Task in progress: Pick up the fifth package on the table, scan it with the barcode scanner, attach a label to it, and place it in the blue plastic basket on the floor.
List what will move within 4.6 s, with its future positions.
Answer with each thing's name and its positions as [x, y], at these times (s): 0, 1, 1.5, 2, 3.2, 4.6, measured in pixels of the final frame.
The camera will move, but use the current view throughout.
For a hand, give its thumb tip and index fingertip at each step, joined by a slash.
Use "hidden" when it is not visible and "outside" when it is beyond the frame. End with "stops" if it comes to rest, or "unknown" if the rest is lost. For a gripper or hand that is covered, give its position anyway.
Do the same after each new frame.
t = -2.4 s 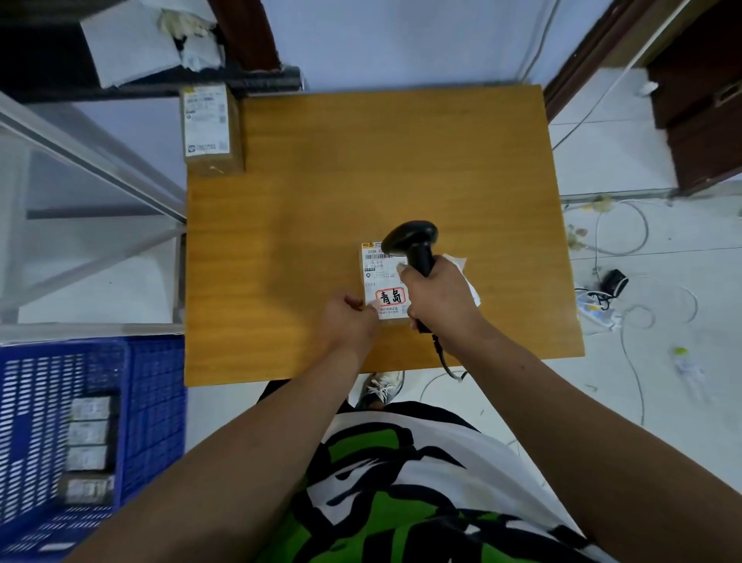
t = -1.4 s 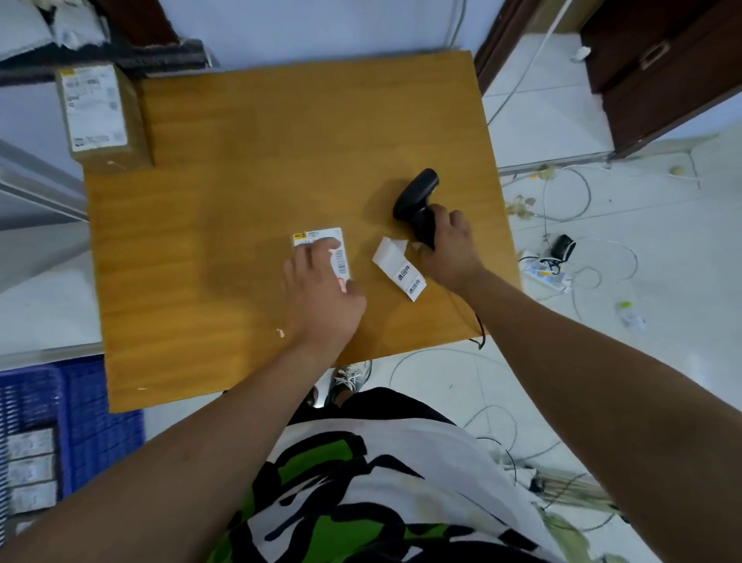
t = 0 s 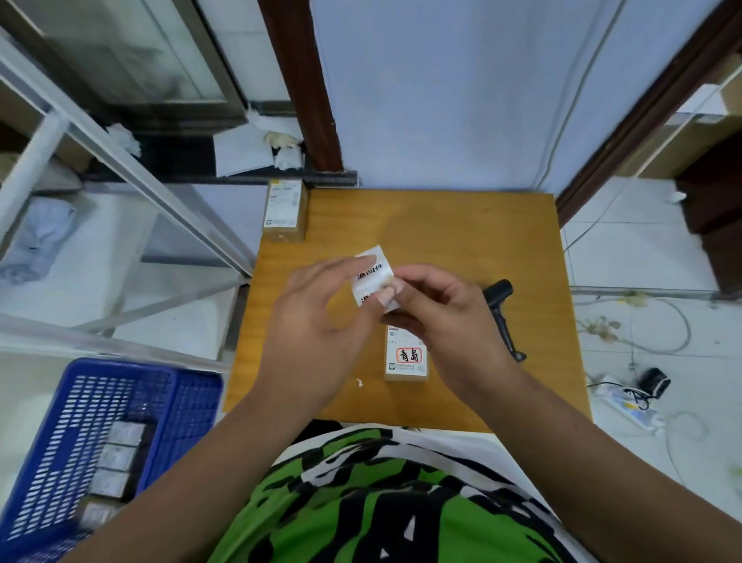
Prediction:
small cardboard package with red-stamped shipping label: [406, 352] [406, 352] [406, 352] [406, 352] [229, 295] outside
white label backing strip: [374, 282] [452, 320] [444, 321] stops
white sticker with black characters: [370, 270] [393, 309] [399, 349] [405, 353] [260, 310] outside
white sticker with black characters: [378, 298] [453, 337] hidden hidden hidden hidden
left hand: [384, 286]/[376, 254] [383, 299]/[385, 298] [393, 345]/[389, 344] [398, 342]/[389, 341] [236, 334]/[228, 303] outside
right hand: [394, 285]/[386, 278] [465, 338]/[460, 326] [432, 335]/[450, 335] [413, 347]/[415, 355] [281, 316]/[292, 288] outside

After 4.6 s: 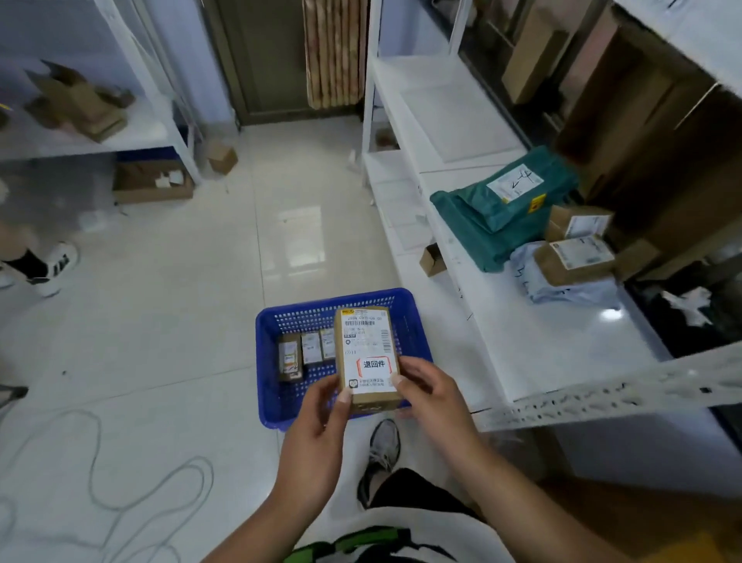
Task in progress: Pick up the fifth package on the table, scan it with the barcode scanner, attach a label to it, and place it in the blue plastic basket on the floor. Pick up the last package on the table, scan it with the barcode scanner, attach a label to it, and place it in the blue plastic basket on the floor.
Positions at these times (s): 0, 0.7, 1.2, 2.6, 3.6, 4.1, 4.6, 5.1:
small cardboard package with red-stamped shipping label: [368, 356] [372, 329] [368, 337] stops
white sticker with black characters: [373, 364] [378, 336] [372, 342] hidden hidden hidden hidden hidden
left hand: [344, 390]/[344, 375] [371, 351]/[364, 340] [370, 358]/[365, 348] [524, 382]/[558, 369] outside outside outside outside
right hand: [396, 377]/[394, 357] [386, 342]/[385, 332] [378, 343]/[377, 341] [590, 409]/[605, 375] outside outside outside outside

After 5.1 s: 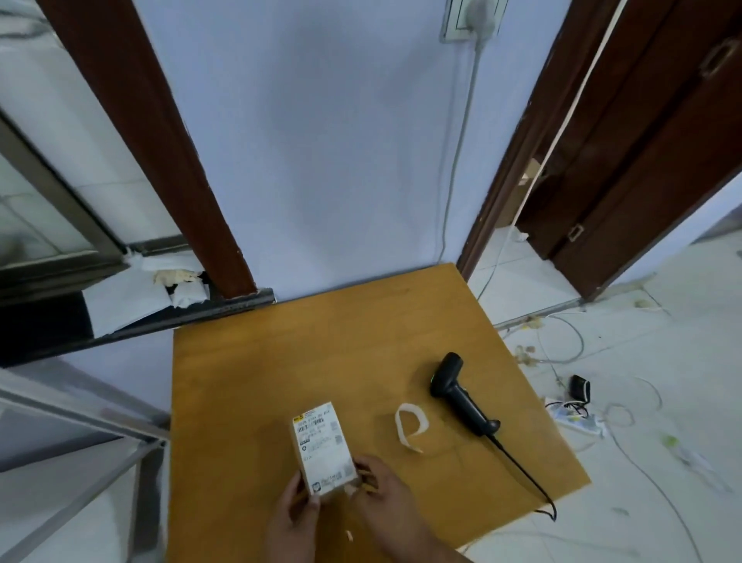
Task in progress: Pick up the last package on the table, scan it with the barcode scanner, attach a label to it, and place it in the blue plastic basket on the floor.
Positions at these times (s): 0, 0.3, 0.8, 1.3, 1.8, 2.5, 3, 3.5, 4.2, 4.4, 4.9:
small cardboard package with white shipping label: [323, 449] [331, 445] [334, 441] [346, 430] stops
black handheld barcode scanner: [459, 392] [459, 392] [459, 392] [446, 380] [370, 420] [408, 393] [454, 404] [458, 415] stops
white label backing strip: [410, 425] [410, 425] [410, 425] [410, 425] [410, 425] [410, 425] [417, 421] [387, 408] [347, 468] [336, 515] outside
white sticker with black characters: hidden hidden hidden hidden hidden hidden hidden [380, 435] [331, 428] [317, 475] [342, 493]
left hand: [324, 496]/[308, 470] [327, 487]/[308, 463] [325, 484]/[305, 457] [354, 459]/[322, 429] [354, 462]/[344, 438] [354, 455]/[321, 439] [408, 416]/[408, 405] [401, 416]/[394, 418] [278, 452]/[265, 409] [335, 490]/[319, 437] [333, 523]/[332, 491]
right hand: [346, 490]/[345, 461] [355, 490]/[356, 461] [432, 433]/[435, 410] [445, 404]/[451, 390] [356, 412]/[363, 432] [395, 407]/[408, 407] [444, 428]/[466, 411] [444, 430]/[446, 415] [349, 460]/[338, 447] [340, 493]/[319, 487] [343, 532]/[312, 533]

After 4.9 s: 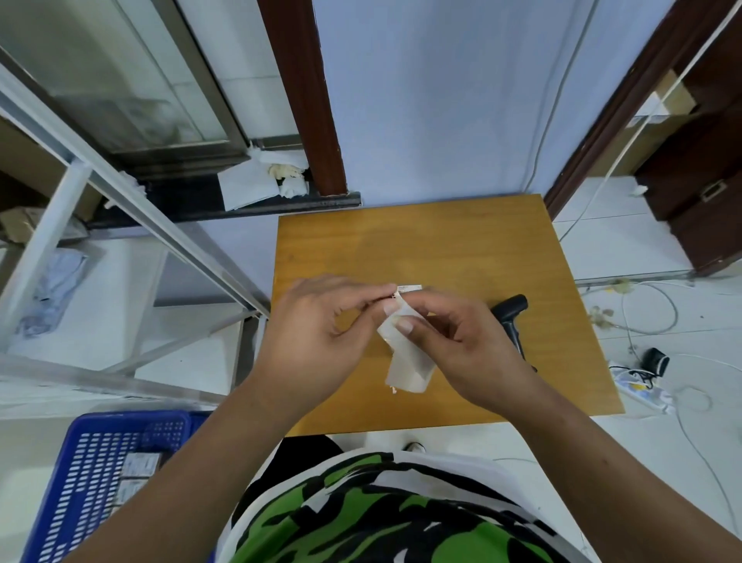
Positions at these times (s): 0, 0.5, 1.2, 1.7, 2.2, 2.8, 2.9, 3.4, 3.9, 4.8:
small cardboard package with white shipping label: [406, 314] [406, 314] [406, 314] [406, 314] [406, 314] [393, 313] [369, 308] [12, 488] outside outside
white label backing strip: [407, 342] [399, 354] [457, 323] [472, 318] [472, 318] [472, 318] [472, 318] hidden hidden hidden
white sticker with black characters: [403, 291] [377, 321] [384, 321] [404, 325] [408, 320] [391, 318] [368, 314] [19, 488] outside outside
left hand: [395, 301]/[397, 289] [372, 319]/[388, 321] [388, 322]/[386, 314] [401, 321]/[406, 312] [401, 315]/[387, 310] [382, 317]/[382, 315] [350, 314]/[352, 310] [25, 553]/outside outside outside
right hand: [399, 318]/[379, 311] [393, 340]/[386, 337] [459, 317]/[468, 301] [413, 325]/[416, 331] [416, 321]/[417, 328] [397, 312]/[416, 315] [374, 308]/[395, 306] [84, 480]/[84, 429] outside outside

